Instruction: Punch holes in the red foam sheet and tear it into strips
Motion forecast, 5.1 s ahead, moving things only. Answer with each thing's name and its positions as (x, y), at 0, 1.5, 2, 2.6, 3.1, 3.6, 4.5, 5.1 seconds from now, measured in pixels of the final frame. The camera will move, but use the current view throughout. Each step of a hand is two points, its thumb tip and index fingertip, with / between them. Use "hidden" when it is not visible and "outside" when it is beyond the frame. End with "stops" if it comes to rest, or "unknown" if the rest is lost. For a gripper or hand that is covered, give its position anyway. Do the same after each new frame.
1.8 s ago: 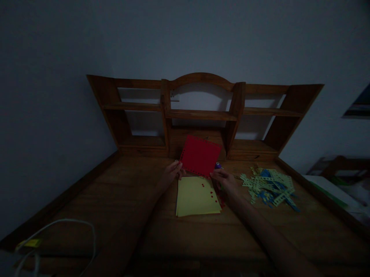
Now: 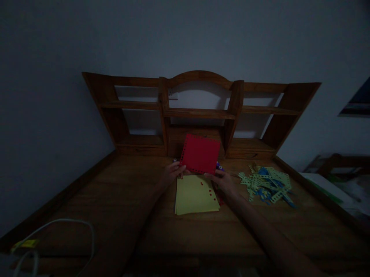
red foam sheet: (200, 154) (188, 161) (188, 161) (195, 163) (190, 157) stops
left hand: (186, 166)/(186, 168) (182, 164)/(181, 167) (181, 163)/(180, 167) (182, 164)/(181, 175) (185, 167)/(185, 167) stops

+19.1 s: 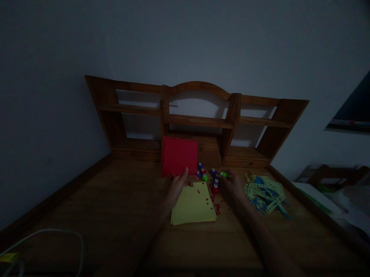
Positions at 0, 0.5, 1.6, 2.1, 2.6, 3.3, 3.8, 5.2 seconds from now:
left hand: (190, 170)/(192, 178) (197, 177)/(194, 187) (198, 179)/(199, 185) (199, 179)/(197, 189) (199, 179)/(197, 189) (197, 178)/(199, 191) (195, 178)/(201, 189) (198, 181)/(203, 190)

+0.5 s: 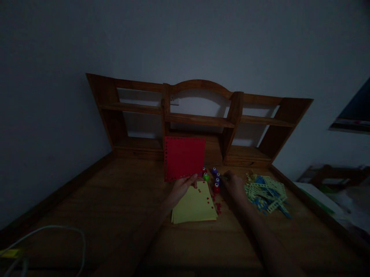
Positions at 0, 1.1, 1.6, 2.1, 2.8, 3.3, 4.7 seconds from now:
left hand: (198, 176)/(196, 186) (199, 178)/(200, 184) (200, 178)/(198, 188) (201, 178)/(198, 188) (198, 177)/(200, 189) (196, 176)/(202, 188) (199, 180)/(204, 189)
right hand: (223, 177)/(224, 178) (224, 179)/(222, 177) (223, 178)/(222, 172) (223, 177)/(222, 173) (224, 177)/(222, 179) (224, 177)/(221, 179) (225, 172)/(224, 167)

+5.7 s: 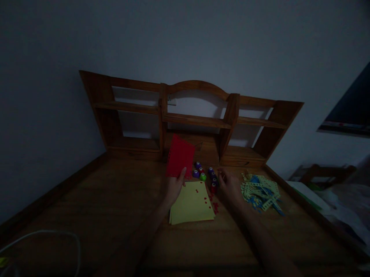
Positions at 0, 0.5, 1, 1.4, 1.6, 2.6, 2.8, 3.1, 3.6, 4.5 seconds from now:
red foam sheet: (180, 157) (176, 162) (187, 163) (175, 152) (170, 152) (186, 157) (189, 157) (191, 158) (190, 159) (185, 173)
purple craft punch: (196, 172) (196, 172) (196, 172) (196, 172) (196, 172) (210, 173) (211, 176) (211, 177) (210, 179) (207, 180)
left hand: (186, 170)/(184, 180) (188, 175)/(187, 186) (186, 172)/(185, 175) (178, 167)/(179, 180) (175, 166)/(177, 177) (193, 174)/(191, 180) (195, 175)/(193, 181) (196, 177)/(194, 183) stops
right hand: (220, 175)/(218, 173) (215, 190)/(211, 184) (215, 188)/(211, 184) (211, 177)/(209, 174) (202, 171)/(202, 170) (216, 175)/(212, 173) (213, 178)/(210, 175) (208, 182)/(209, 177) (209, 181)/(210, 174) (211, 179)/(208, 178)

